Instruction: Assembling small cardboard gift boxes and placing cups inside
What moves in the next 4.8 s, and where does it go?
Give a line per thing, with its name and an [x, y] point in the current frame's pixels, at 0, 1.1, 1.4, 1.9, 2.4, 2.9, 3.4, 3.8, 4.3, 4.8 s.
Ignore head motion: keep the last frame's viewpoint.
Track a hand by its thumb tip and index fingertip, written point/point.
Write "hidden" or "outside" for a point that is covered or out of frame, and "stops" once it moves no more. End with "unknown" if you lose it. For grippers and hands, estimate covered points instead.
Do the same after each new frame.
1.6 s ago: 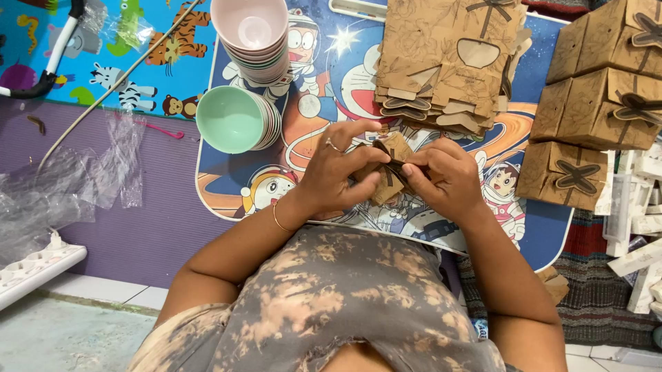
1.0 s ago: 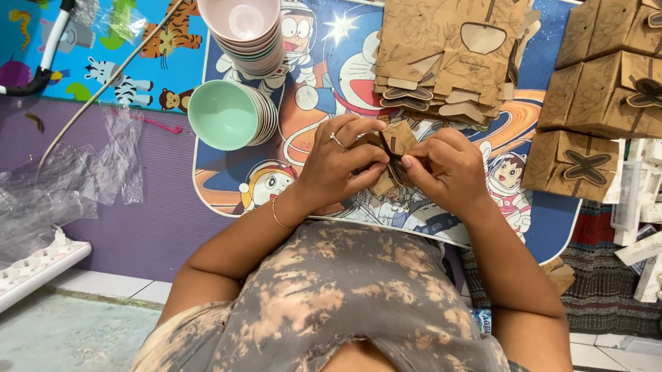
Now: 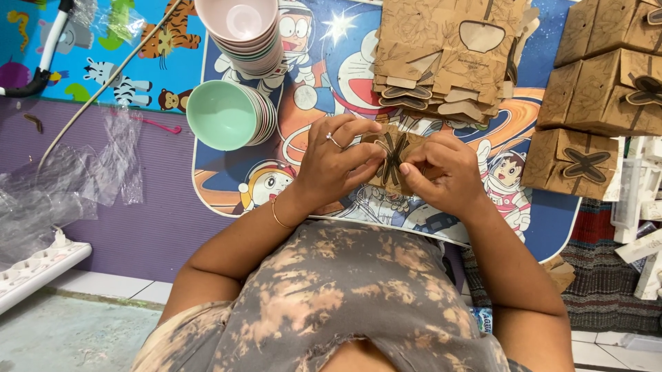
left hand: [378, 156]/[383, 153] [383, 161]/[375, 160] [382, 161]/[375, 160] [382, 159]/[376, 157] [382, 159]/[379, 156] [384, 163]/[364, 108] [394, 187]/[398, 129] [397, 205]/[402, 132] [392, 194]/[406, 131] [397, 194]/[404, 136]
right hand: [398, 163]/[407, 166] [397, 161]/[405, 163] [397, 160]/[405, 162] [419, 141]/[422, 127] [407, 150]/[407, 131] [413, 145]/[414, 127] [409, 147]/[410, 127] [413, 141]/[416, 128] [416, 140]/[419, 132] [427, 147]/[415, 127]

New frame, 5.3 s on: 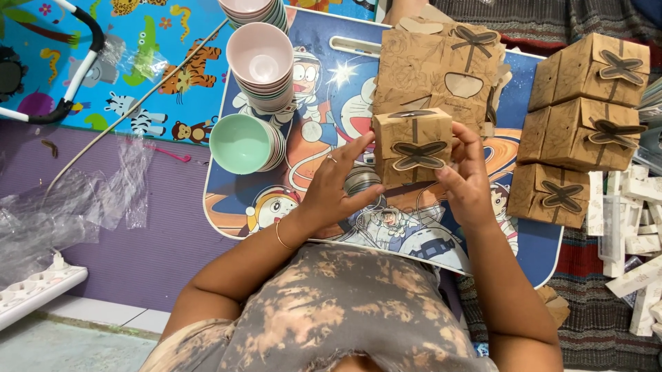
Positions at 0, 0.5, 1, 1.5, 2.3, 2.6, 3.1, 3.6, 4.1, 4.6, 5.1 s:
small brown gift box with bow: [413, 148] [406, 151] [380, 175] [389, 174] [392, 173] [392, 174] [392, 163] [387, 158] [393, 175] stops
left hand: [382, 190]/[370, 136] [379, 189]/[369, 135] [371, 174]/[374, 146] [385, 186]/[388, 172] [383, 182]/[386, 174] [383, 184]/[385, 177] [374, 174]/[365, 127] [369, 171]/[359, 128] [382, 187]/[373, 142] [385, 191]/[372, 157] [385, 191]/[389, 164]
right hand: [438, 167]/[449, 121] [423, 183]/[442, 134] [407, 194]/[407, 152] [400, 187]/[405, 169] [397, 186]/[400, 177] [397, 186]/[399, 180] [409, 183]/[424, 142] [413, 177]/[423, 141] [412, 170]/[419, 150] [402, 183]/[411, 178] [398, 185]/[407, 183]

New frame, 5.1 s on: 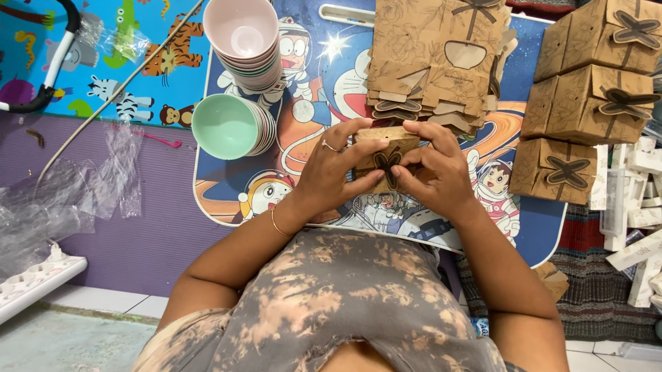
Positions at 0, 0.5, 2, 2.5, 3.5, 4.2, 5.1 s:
small brown gift box with bow: [386, 157] [387, 159] [384, 168] [383, 169] [377, 171] [622, 198] [584, 169]
left hand: [383, 172]/[386, 143] [382, 174]/[383, 167] [375, 166]/[382, 142] [377, 164]/[379, 136] [380, 170]/[378, 133] [375, 163]/[375, 135] [374, 161]/[375, 134]
right hand: [395, 166]/[405, 163] [393, 165]/[402, 164] [388, 169]/[393, 169] [399, 162]/[404, 154] [376, 204]/[374, 145] [593, 203]/[661, 198] [550, 185]/[613, 175]

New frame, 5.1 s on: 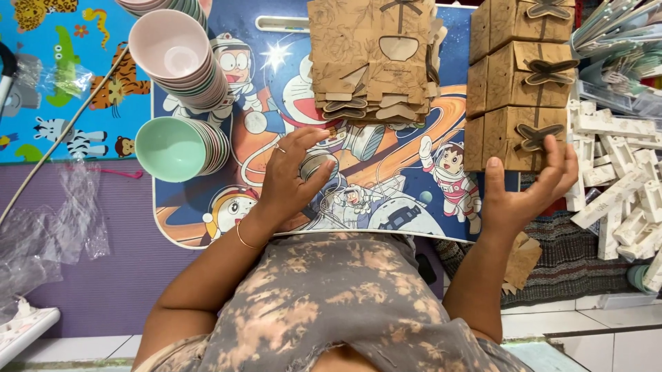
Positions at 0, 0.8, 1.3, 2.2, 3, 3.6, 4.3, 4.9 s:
foldable brown cardboard box blank: [370, 48] [376, 47] [380, 59] [363, 129] [358, 211] [344, 224] [341, 222] [343, 218]
flat brown box blank with window: hidden hidden hidden [340, 89] [340, 89] [348, 98] [379, 71] [374, 64]
left hand: [331, 161]/[326, 135] [333, 165]/[330, 135] [334, 165]/[333, 137] [325, 159]/[299, 116] [322, 244]/[348, 146] [315, 232]/[361, 173] [320, 244]/[365, 181] [326, 226]/[360, 161]
right hand: [497, 158]/[548, 140] [367, 114]/[392, 63] [389, 124]/[393, 88] [435, 132]/[431, 135] [371, 159]/[372, 155] [358, 151]/[353, 111] [390, 108]/[394, 76] [355, 115]/[381, 70]

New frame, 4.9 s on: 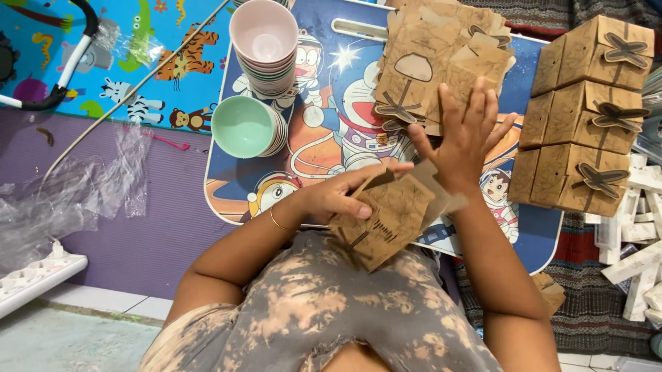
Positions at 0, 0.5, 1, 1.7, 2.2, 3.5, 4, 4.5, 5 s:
foldable brown cardboard box blank: [388, 219] [398, 157] [400, 155] [414, 163] [399, 179] [399, 186] [401, 184] [399, 181] [389, 187]
left hand: [371, 223]/[412, 168] [382, 205]/[373, 116] [390, 209]/[367, 112] [367, 154]/[363, 116] [347, 140]/[373, 146] [373, 172]/[382, 162] [369, 160]/[383, 145] [372, 167]/[377, 145] [363, 167]/[364, 143]
right hand: [410, 124]/[443, 86] [425, 166]/[429, 110] [399, 202]/[451, 111] [405, 216]/[466, 118] [392, 228]/[414, 148] [443, 143]/[417, 166] [421, 157]/[399, 162] [428, 156]/[412, 158] [404, 167]/[416, 170]

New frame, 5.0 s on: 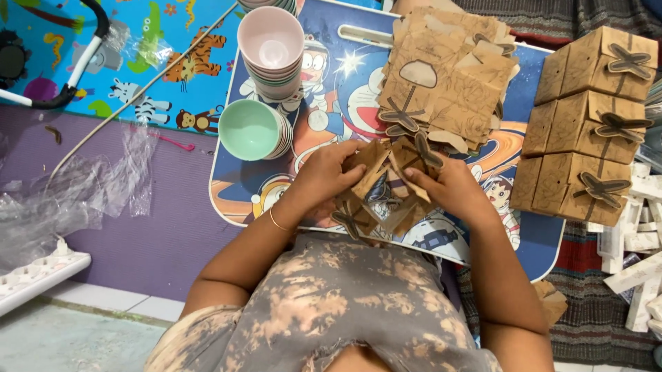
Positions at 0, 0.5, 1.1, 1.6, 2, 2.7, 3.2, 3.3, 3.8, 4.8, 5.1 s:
foldable brown cardboard box blank: [391, 191] [394, 194] [397, 192] [396, 195] [396, 203] [395, 193] [394, 190] [396, 187] [398, 185] [395, 174] [395, 173]
flat brown box blank with window: [447, 85] [447, 85] [447, 85] [447, 85] [447, 82] [483, 84] [487, 80] [487, 80] [476, 76] [439, 69] [439, 69]
stack of flat cardboard box blanks: [448, 77] [448, 77] [448, 77] [448, 77] [449, 73] [472, 75] [474, 69] [474, 69] [472, 67] [437, 72] [437, 72]
left hand: [366, 171]/[368, 147] [379, 204]/[392, 158] [370, 218]/[402, 155] [363, 226]/[402, 153] [377, 231]/[400, 152] [363, 218]/[392, 143] [379, 219]/[387, 140] [385, 217]/[388, 137] [385, 217]/[388, 140] [387, 213]/[380, 122] [392, 221]/[378, 123]
right hand: [406, 171]/[418, 175] [420, 183]/[442, 165] [421, 171]/[428, 147] [434, 162]/[436, 156] [385, 132]/[389, 92] [411, 135]/[413, 89] [436, 134]/[447, 100] [454, 127]/[472, 97] [446, 96]/[501, 63] [424, 169]/[439, 155] [419, 170]/[442, 160]

